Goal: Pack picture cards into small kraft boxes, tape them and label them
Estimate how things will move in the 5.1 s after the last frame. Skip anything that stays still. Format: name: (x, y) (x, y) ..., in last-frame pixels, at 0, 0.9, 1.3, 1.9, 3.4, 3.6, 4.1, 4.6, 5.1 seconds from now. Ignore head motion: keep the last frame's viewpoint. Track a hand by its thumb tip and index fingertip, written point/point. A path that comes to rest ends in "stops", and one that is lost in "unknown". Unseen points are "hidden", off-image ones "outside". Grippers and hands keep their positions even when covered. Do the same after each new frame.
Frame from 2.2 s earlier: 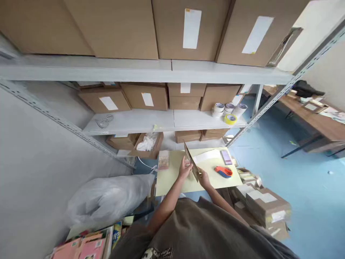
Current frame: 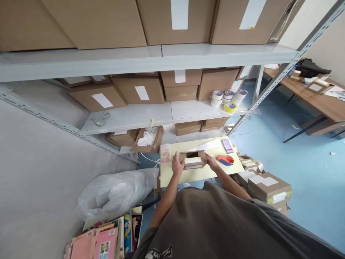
small kraft cardboard box: (193, 160) (192, 164) (193, 161) (194, 161) (198, 163) (199, 163) (201, 163) (200, 164) (201, 167)
orange and blue tape dispenser: (225, 160) (225, 160) (225, 160) (225, 160) (225, 157) (224, 159) (220, 153) (206, 162) (207, 163)
left hand: (184, 160)/(177, 152) (184, 160)/(179, 158) unknown
right hand: (204, 155)/(202, 153) (201, 165)/(202, 158) (201, 163)/(202, 156) (203, 163)/(204, 156) (227, 164)/(224, 159) (224, 165)/(223, 160) (221, 157)/(219, 154) (208, 166)/(207, 160) (208, 165)/(207, 160)

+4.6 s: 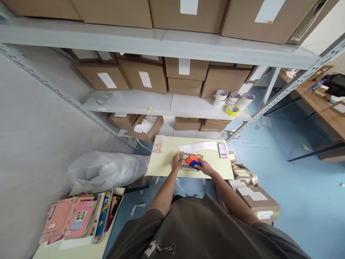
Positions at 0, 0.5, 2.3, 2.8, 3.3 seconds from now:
left hand: (182, 158)/(177, 153) (183, 154)/(183, 154) (173, 157)/(171, 160) (181, 158)/(179, 161) (182, 167)/(181, 156)

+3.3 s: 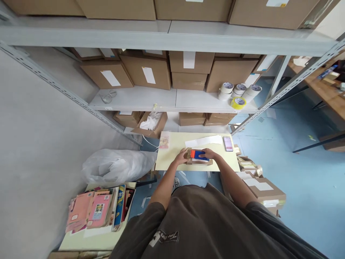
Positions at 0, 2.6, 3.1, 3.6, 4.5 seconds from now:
small kraft cardboard box: (197, 158) (203, 155) (201, 153) (195, 153) (193, 150)
orange and blue tape dispenser: (199, 155) (225, 158) stops
left hand: (189, 160)/(188, 150) (194, 162)/(191, 148) (187, 149)/(184, 147) (188, 157)/(183, 153) (190, 161)/(182, 151)
right hand: (199, 157)/(200, 155) (211, 157)/(210, 156) unknown

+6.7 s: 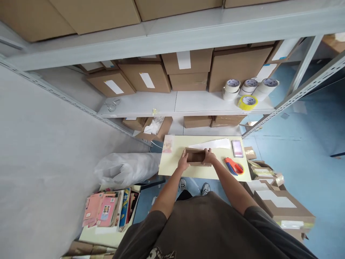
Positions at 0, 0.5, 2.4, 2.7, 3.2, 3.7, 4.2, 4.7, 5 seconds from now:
small kraft cardboard box: (196, 156) (191, 157) (194, 153) (194, 153) (190, 156) (187, 160) (189, 158) (187, 156) (187, 155)
pink picture cards in a clear sleeve: (168, 145) (168, 145) (173, 141) (195, 145) (200, 148) (188, 159) (189, 159) hidden hidden
left hand: (189, 166)/(189, 153) (188, 165)/(188, 153) (170, 146)/(171, 144) (189, 147)/(190, 146) (185, 165)/(188, 163) (176, 163)/(175, 154) (183, 171)/(183, 156) (181, 159)/(180, 151) (183, 157)/(180, 142)
right hand: (202, 166)/(203, 150) (196, 152)/(202, 144) unknown

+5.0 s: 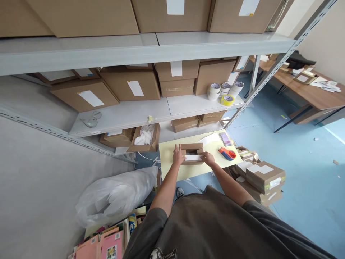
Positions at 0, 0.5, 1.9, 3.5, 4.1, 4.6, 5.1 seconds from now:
small kraft cardboard box: (192, 154) (192, 155) (199, 155) (200, 159) (201, 157) stops
orange and blue tape dispenser: (227, 154) (227, 154) (224, 153) (205, 154) (210, 152) stops
left hand: (187, 157)/(180, 144) (187, 159)/(184, 144) (195, 159)/(189, 153) (197, 153)/(196, 153) (183, 155)/(183, 158) unknown
right hand: (201, 157)/(200, 153) (198, 158)/(199, 143) (225, 158)/(224, 154) (207, 157)/(207, 154) (211, 155)/(215, 152) stops

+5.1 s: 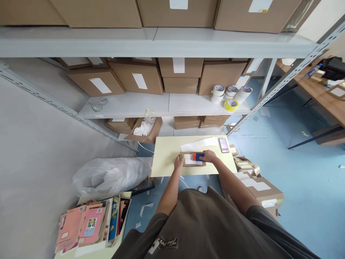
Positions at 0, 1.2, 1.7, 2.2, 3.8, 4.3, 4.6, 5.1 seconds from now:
small kraft cardboard box: (192, 159) (194, 157) (184, 159) (184, 156) (190, 156) (181, 154) (171, 155) (179, 155)
orange and blue tape dispenser: (199, 157) (211, 157) (186, 153) (204, 158) (217, 160) (198, 153) (178, 150) (193, 152)
left hand: (182, 156)/(182, 156) (184, 153)/(182, 153) (176, 150)/(179, 152) (176, 150)/(178, 152) (179, 152)/(180, 152) (169, 148)/(169, 151) (166, 145)/(168, 146) (174, 148)/(173, 148)
right hand: (199, 158)/(203, 156) (214, 157)/(219, 159) (185, 153)/(190, 152) (204, 157)/(209, 158) (216, 159)/(221, 160) (198, 153)/(203, 154) (177, 151)/(183, 150) (193, 152)/(198, 151)

